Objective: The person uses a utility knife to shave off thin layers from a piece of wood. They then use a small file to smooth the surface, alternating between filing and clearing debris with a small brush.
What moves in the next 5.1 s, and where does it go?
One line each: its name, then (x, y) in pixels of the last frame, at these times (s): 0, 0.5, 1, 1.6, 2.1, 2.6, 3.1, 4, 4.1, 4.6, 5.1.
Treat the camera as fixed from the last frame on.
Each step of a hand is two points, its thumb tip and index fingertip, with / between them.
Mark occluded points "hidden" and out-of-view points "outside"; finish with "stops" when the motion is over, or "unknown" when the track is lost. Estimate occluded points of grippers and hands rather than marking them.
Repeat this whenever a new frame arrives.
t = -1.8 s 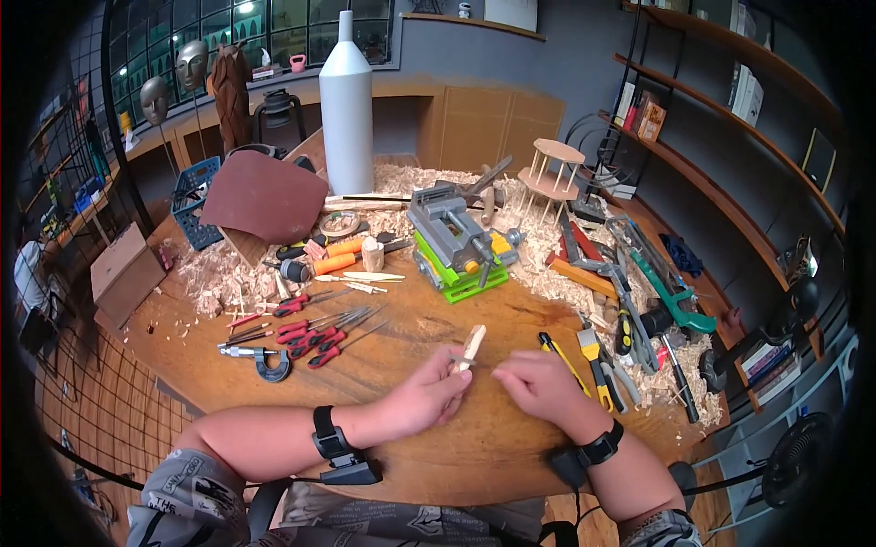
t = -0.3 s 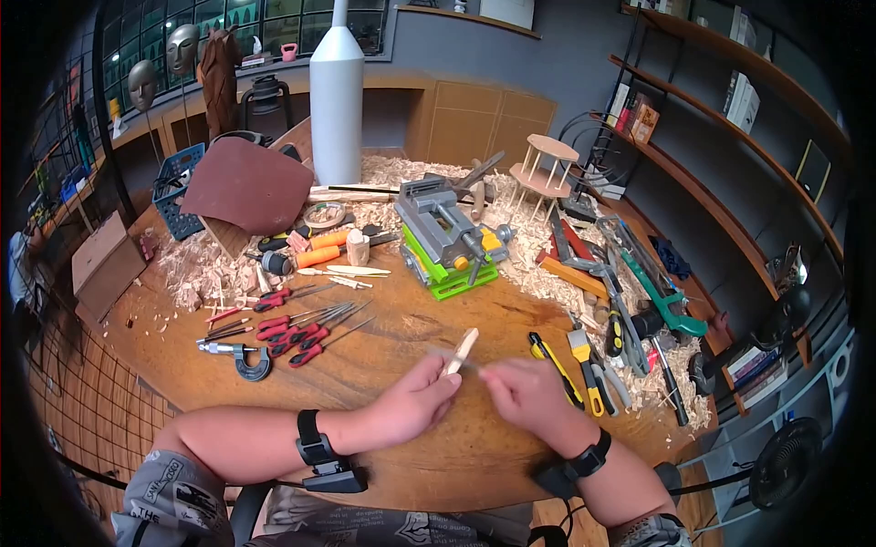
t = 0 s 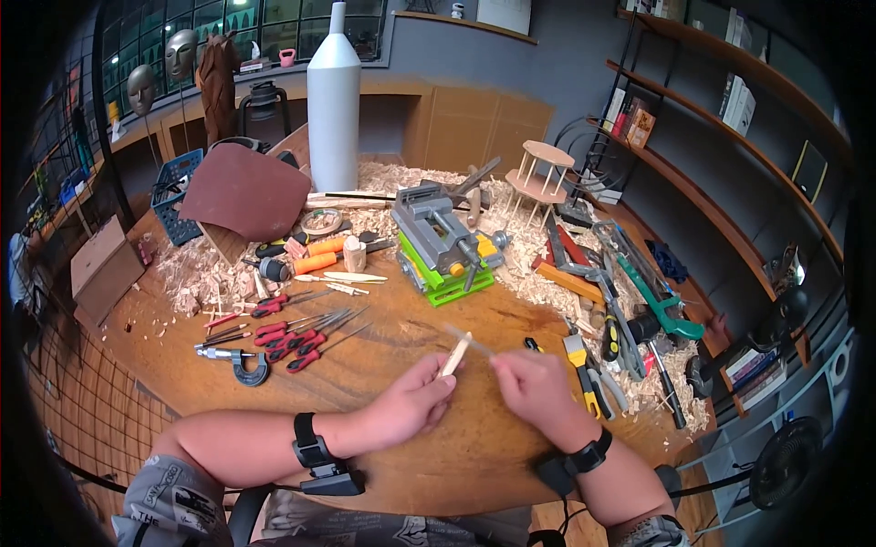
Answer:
small metal file with red handle: (476, 346) (464, 370) (472, 371) (475, 363) (477, 357) (467, 370) (479, 352) (481, 350) (481, 350) (475, 357) (481, 348)
left hand: (453, 375)/(468, 368) (448, 373)/(472, 368) (445, 368)/(474, 366) (441, 362)/(474, 361) (448, 367)/(472, 352) (458, 382)/(474, 360) (453, 378)/(455, 358) (452, 376)/(456, 353) (452, 375)/(456, 352) (454, 379)/(459, 358) (461, 388)/(466, 367)
right hand: (496, 364)/(495, 366) (487, 379)/(485, 381) (489, 377)/(490, 379) (494, 371)/(494, 372) (498, 369)/(501, 371) (486, 376)/(501, 381) (501, 364)/(520, 375) (503, 363)/(523, 374) (503, 363)/(522, 374) (500, 364)/(520, 375) (497, 363)/(516, 378)

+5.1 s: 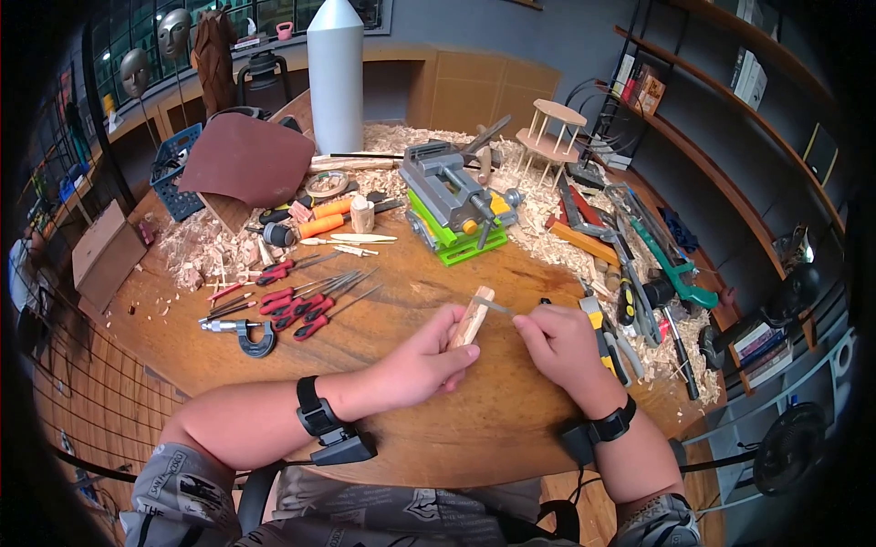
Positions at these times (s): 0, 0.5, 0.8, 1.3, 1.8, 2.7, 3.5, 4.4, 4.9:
small metal file with red handle: (498, 308) (480, 333) (485, 331) (469, 342) (470, 344) (474, 333) (481, 332) (481, 326) (493, 307)
right hand: (514, 324)/(534, 339) (499, 341)/(517, 350) (499, 344)/(515, 351) (501, 343)/(512, 348) (496, 353)/(508, 356) (498, 347)/(503, 351) (506, 341)/(512, 349) (508, 332)/(513, 341) (506, 334)/(510, 341)

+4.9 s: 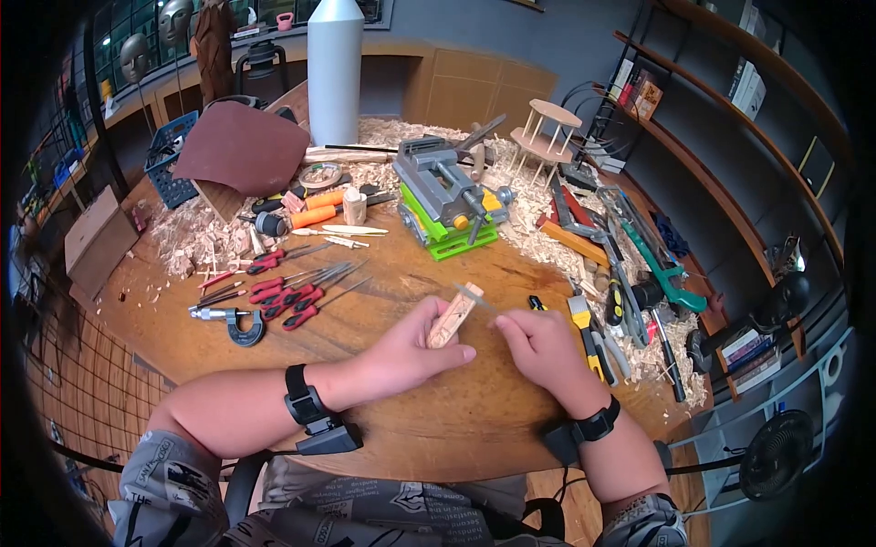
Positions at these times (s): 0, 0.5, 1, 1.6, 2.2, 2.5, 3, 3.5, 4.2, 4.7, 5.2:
flat pale wooden stick: (454, 316) (459, 330) (454, 324) (455, 325) (455, 322) (452, 319) (452, 318) (455, 320) (460, 326) (463, 332) (456, 323)
small metal file with red handle: (482, 302) (448, 344) (460, 328) (456, 337) (456, 341) (456, 340) (472, 319) (464, 331) (462, 338) (477, 338) (453, 341)
left hand: (475, 353)/(461, 327) (479, 369)/(463, 348) (474, 364)/(455, 351) (475, 366)/(459, 351) (468, 360)/(455, 350) (464, 355)/(452, 346) (457, 356)/(456, 343) (460, 355)/(462, 336) (464, 362)/(472, 337) (462, 369)/(474, 344) (463, 360)/(465, 341)
right hand: (494, 329)/(498, 336) (477, 357)/(481, 359) (483, 345)/(489, 349) (481, 347)/(493, 356) (483, 345)/(493, 354) (479, 355)/(492, 361) (490, 341)/(497, 349) (487, 344)/(486, 353) (488, 348)/(477, 358) (499, 346)/(487, 368) (480, 355)/(479, 364)

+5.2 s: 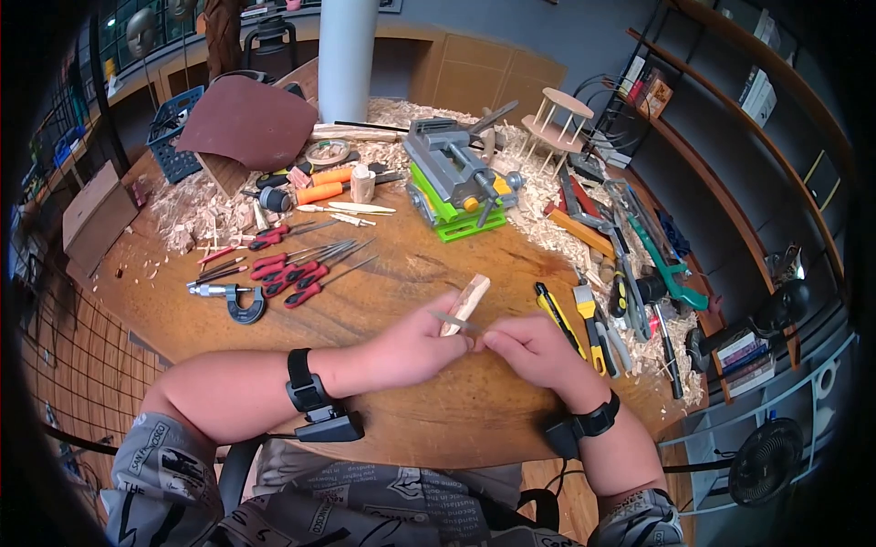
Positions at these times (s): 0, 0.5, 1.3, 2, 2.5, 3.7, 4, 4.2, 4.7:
flat pale wooden stick: (465, 305) (462, 302) (464, 303) (461, 287) stops
small metal file with red handle: (461, 324) (465, 321) (469, 323) (503, 277) (491, 291) (493, 288) (489, 294) (495, 283) (471, 316)
left hand: (471, 343)/(473, 324) (477, 343)/(470, 323) (480, 343)/(462, 318) (469, 328)/(460, 299) (472, 332)/(467, 301) (465, 324)/(456, 297) (468, 329)/(453, 301) (470, 325)/(454, 300) (476, 328)/(461, 312)
right hand: (488, 340)/(486, 348) (492, 328)/(489, 336) (498, 336)/(497, 339) (519, 299)/(519, 309) (503, 321)/(508, 331) (514, 302)/(512, 312) (511, 304)/(515, 318) (514, 303)/(513, 313) (494, 328)/(499, 334)

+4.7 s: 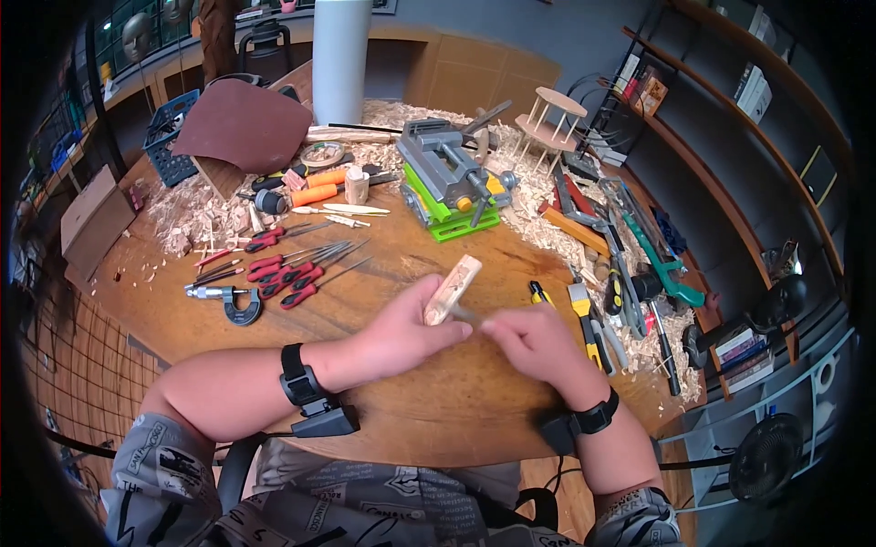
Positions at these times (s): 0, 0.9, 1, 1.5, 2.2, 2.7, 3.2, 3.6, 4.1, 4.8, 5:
flat pale wooden stick: (452, 290) (453, 289) (452, 285) (456, 287) (455, 288) (449, 279) (449, 302) (453, 300) (471, 310) (460, 305) (476, 310)
small metal file with red handle: (465, 315) (510, 255) (494, 283) (503, 261) (479, 300) (498, 270) (494, 268) (464, 303) (499, 280) (510, 262) (509, 256)
left hand: (469, 327)/(454, 311) (461, 325)/(457, 315) (460, 320)/(457, 312) (452, 333)/(455, 317) (446, 325)/(452, 313) (446, 313)/(448, 300) (451, 329)/(452, 318) (450, 336)/(454, 327) (468, 331)/(462, 311) (465, 317)/(448, 298) (468, 340)/(459, 320)
right hand: (488, 327)/(494, 333) (519, 294)/(512, 301) (521, 292)/(512, 299) (521, 289)/(517, 297) (501, 316)/(499, 320) (517, 295)/(511, 304) (511, 292)/(506, 301) (490, 321)/(486, 333) (489, 312)/(486, 303) (501, 303)/(495, 297) (507, 296)/(503, 288)

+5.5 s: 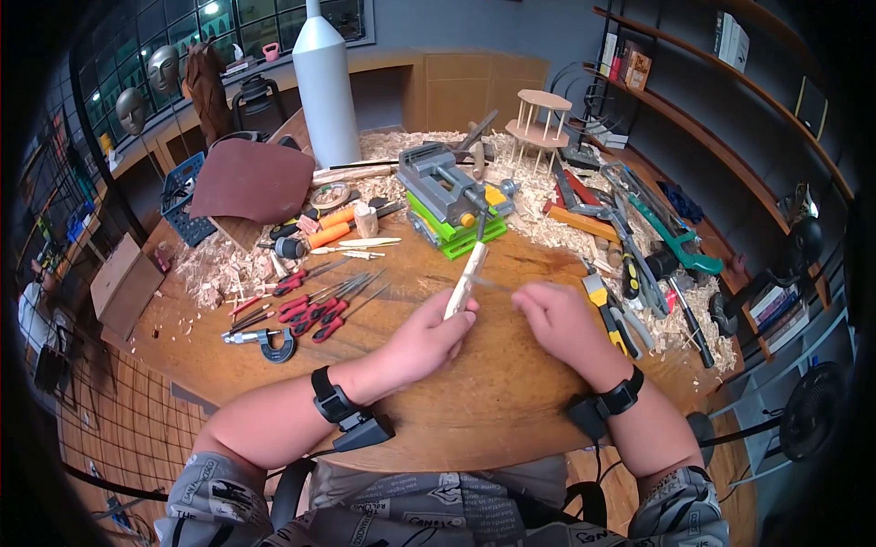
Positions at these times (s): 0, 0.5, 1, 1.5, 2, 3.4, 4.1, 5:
flat pale wooden stick: (465, 282) (479, 294) (472, 291) (478, 292) (480, 290) (485, 295) (469, 286) (470, 276)
small metal file with red handle: (493, 284) (517, 258) (492, 293) (514, 258) (510, 285) (487, 316) (504, 279) (489, 291)
left hand: (472, 314)/(478, 308) (482, 324)/(494, 320) (475, 320)/(486, 317) (478, 323)/(488, 321) (479, 323)/(491, 320) (486, 331)/(480, 320) (472, 318)/(463, 304) (471, 309)/(470, 309)
right hand: (516, 305)/(520, 307) (530, 287)/(539, 303) (514, 299)/(528, 311) (529, 277)/(545, 293) (527, 295)/(534, 306) (506, 325)/(529, 332) (525, 291)/(539, 303) (515, 305)/(538, 320)

